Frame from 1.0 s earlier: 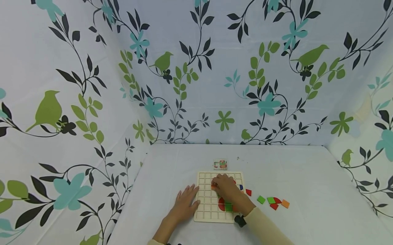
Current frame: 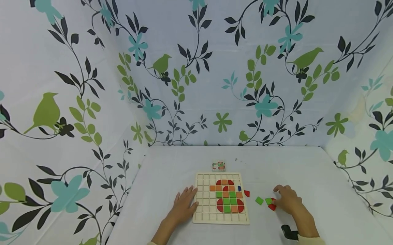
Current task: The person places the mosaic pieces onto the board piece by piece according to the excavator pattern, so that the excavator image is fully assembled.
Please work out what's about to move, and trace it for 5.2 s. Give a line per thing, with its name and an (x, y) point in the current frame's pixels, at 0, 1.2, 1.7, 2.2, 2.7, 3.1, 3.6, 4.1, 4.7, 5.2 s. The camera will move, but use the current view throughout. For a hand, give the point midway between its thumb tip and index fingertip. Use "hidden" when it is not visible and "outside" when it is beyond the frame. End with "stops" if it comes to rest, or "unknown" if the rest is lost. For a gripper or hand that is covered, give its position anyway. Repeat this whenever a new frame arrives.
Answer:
green square tile: (269, 201) (267, 201) (266, 199) (264, 197) (256, 186) (233, 180) (211, 182) (206, 188) stops

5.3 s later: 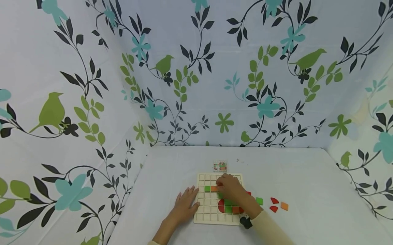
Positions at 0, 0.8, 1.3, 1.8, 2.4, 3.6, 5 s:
red quarter-circle tile: (249, 193) (248, 192) (249, 191) (250, 192) (250, 188) (203, 184) (201, 189)
right hand: (214, 186) (246, 193) (243, 192) (245, 192) (245, 189) (200, 184) (198, 189)

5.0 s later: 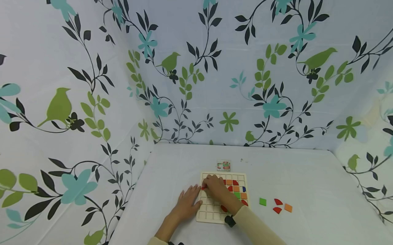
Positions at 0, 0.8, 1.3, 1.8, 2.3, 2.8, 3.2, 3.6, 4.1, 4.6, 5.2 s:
green square tile: (263, 201) (263, 201) (263, 200) (262, 200) (246, 186) (222, 186) (207, 191) (203, 193) stops
right hand: (201, 188) (245, 191) (256, 201) (257, 200) (242, 186) (217, 186) (203, 192) (200, 194) (200, 193) (218, 189) (281, 196)

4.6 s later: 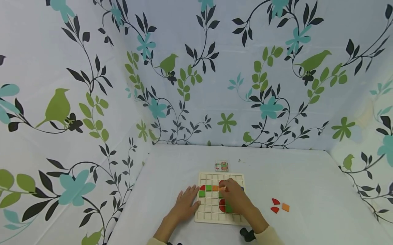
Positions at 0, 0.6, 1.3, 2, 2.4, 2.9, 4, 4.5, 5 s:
orange square tile: (286, 208) (286, 208) (285, 207) (281, 200) (250, 187) (212, 190) (201, 200) stops
right hand: (216, 189) (278, 196) (280, 206) (274, 198) (245, 187) (207, 191) (198, 201) (202, 199) (250, 198)

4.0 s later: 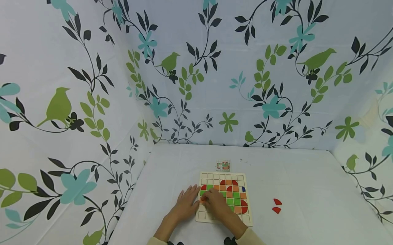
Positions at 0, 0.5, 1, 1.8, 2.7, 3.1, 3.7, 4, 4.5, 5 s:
red quarter-circle tile: (277, 210) (277, 210) (276, 210) (275, 212) (272, 212) (268, 213) (263, 209) (258, 202) (216, 200) (202, 205)
right hand: (199, 200) (203, 199) (252, 198) (268, 211) (265, 213) (264, 213) (258, 211) (252, 204) (211, 201) (197, 207)

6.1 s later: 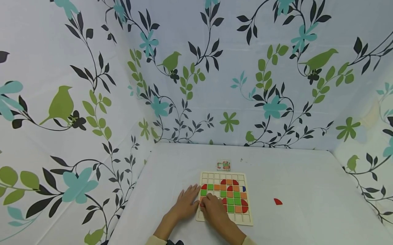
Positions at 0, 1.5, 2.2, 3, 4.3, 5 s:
red quarter-circle tile: (278, 201) hidden (276, 202) (275, 203) (210, 207) (210, 206)
right hand: (198, 206) (267, 195) (271, 202) (270, 203) (205, 210) (204, 207)

